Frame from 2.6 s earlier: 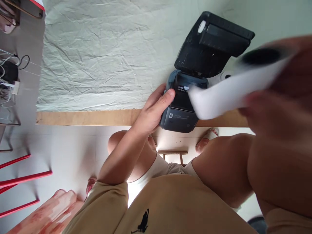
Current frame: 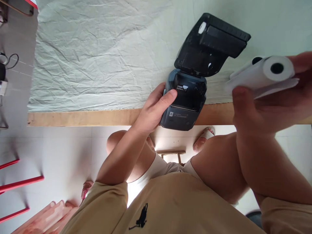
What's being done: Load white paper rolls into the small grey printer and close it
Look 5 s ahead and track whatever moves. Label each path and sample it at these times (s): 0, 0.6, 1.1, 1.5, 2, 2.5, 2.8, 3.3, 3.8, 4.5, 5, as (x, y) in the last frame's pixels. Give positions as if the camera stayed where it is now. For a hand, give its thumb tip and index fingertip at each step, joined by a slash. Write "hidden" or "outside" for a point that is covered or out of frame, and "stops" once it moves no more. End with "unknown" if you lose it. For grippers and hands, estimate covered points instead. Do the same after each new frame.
white paper roll with narrow core: (261, 75) (190, 95) (186, 101) hidden hidden hidden hidden (188, 95) (189, 96) (247, 75) (217, 82)
left hand: (176, 84)/(177, 95) (177, 85)/(180, 92) (179, 113)/(176, 75) (181, 107)/(177, 79) (176, 88)/(180, 86) (156, 70)/(171, 96) (155, 71)/(165, 99) (174, 81)/(179, 94) (176, 85)/(178, 99) (173, 78)/(176, 97) (174, 84)/(177, 97)
right hand: (227, 94)/(261, 59) (195, 96)/(192, 104) (216, 98)/(222, 76) (197, 104)/(200, 76) (184, 107)/(189, 76) (188, 108)/(192, 71) (183, 116)/(195, 74) (181, 105)/(182, 79) (189, 100)/(188, 95) (225, 81)/(226, 76) (224, 86)/(235, 65)

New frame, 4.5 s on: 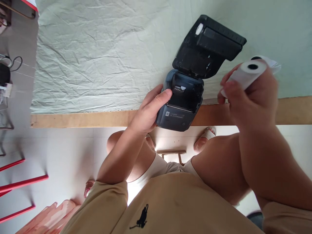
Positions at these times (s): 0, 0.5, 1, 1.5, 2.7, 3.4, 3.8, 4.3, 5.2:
thin white paper roll with wide black core: (263, 62) (263, 62) (242, 72) (242, 73) hidden (181, 100) (184, 102) hidden hidden
white paper roll with narrow core: (244, 76) (215, 84) stops
left hand: (169, 80)/(173, 99) (170, 86)/(175, 98) (170, 89)/(177, 96) (167, 84)/(178, 95) (174, 94)/(178, 93) (175, 103)/(176, 85) (180, 111)/(168, 72) (176, 103)/(173, 83) (180, 88)/(178, 90)
right hand: (223, 82)/(224, 76) (222, 86)/(233, 66) (231, 88)/(237, 58) (223, 89)/(239, 59) unknown

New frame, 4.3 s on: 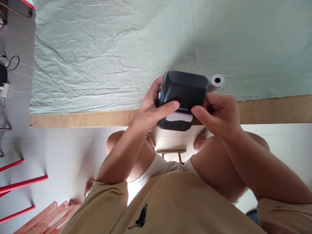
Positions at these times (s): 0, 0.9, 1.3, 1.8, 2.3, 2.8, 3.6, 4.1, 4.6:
thin white paper roll with wide black core: hidden hidden hidden hidden hidden hidden (183, 101) (270, 68) (244, 73)
left hand: (177, 103)/(174, 82) (181, 87)/(179, 90) (179, 85)/(176, 87) (180, 85)/(177, 87) (155, 76)/(175, 80) (155, 76)/(163, 100) (172, 80)/(176, 96) (168, 82)/(175, 94) (164, 91)/(176, 92)
right hand: (187, 106)/(208, 116) (187, 101)/(206, 111) (184, 100)/(204, 110) (182, 100)/(204, 109) (185, 98)/(212, 109) (183, 109)/(208, 107) (182, 105)/(182, 95) (257, 58)/(266, 62) (229, 81)/(249, 52)

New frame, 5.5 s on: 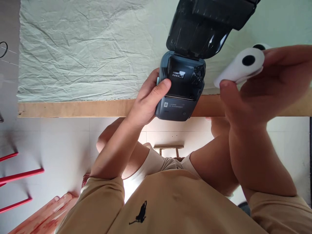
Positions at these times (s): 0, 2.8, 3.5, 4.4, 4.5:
white paper roll with narrow core: (240, 68) hidden (183, 86) (211, 76) (211, 79)
left hand: (162, 72)/(176, 76) (152, 59)/(162, 85) (176, 72)/(177, 85) (165, 70)/(167, 66) (166, 71)/(167, 65)
right hand: (219, 83)/(236, 56) (180, 101)/(201, 56) (185, 90)/(184, 84) (199, 88)/(202, 71) (210, 83)/(217, 64)

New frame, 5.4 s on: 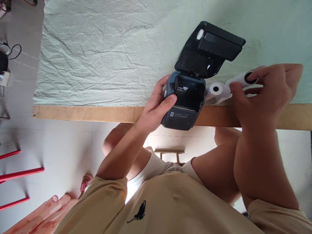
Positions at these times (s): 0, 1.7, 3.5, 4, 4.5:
thin white paper roll with wide black core: (242, 81) (219, 91) hidden hidden (184, 103)
left hand: (177, 90)/(175, 79) (172, 99)/(175, 79) (179, 104)/(179, 92) (158, 81)/(178, 88) (161, 83)/(179, 92)
right hand: (228, 90)/(245, 81) (203, 93)/(207, 87) unknown

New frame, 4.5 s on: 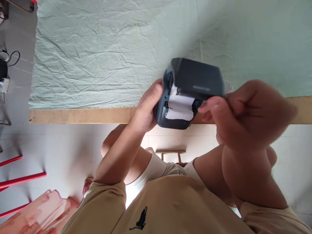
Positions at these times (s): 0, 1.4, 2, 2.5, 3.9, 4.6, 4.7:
thin white paper roll with wide black core: (181, 101) hidden (251, 67) (248, 73) stops
white paper roll with narrow core: (213, 86) (213, 86) (213, 86) (213, 86) (212, 88) (203, 91) (197, 88)
left hand: (155, 80)/(176, 89) (166, 93)/(176, 88) (167, 90)/(176, 90) (160, 91)/(177, 89) (161, 91)/(177, 88) (166, 95)/(178, 87) (169, 95)/(177, 87)

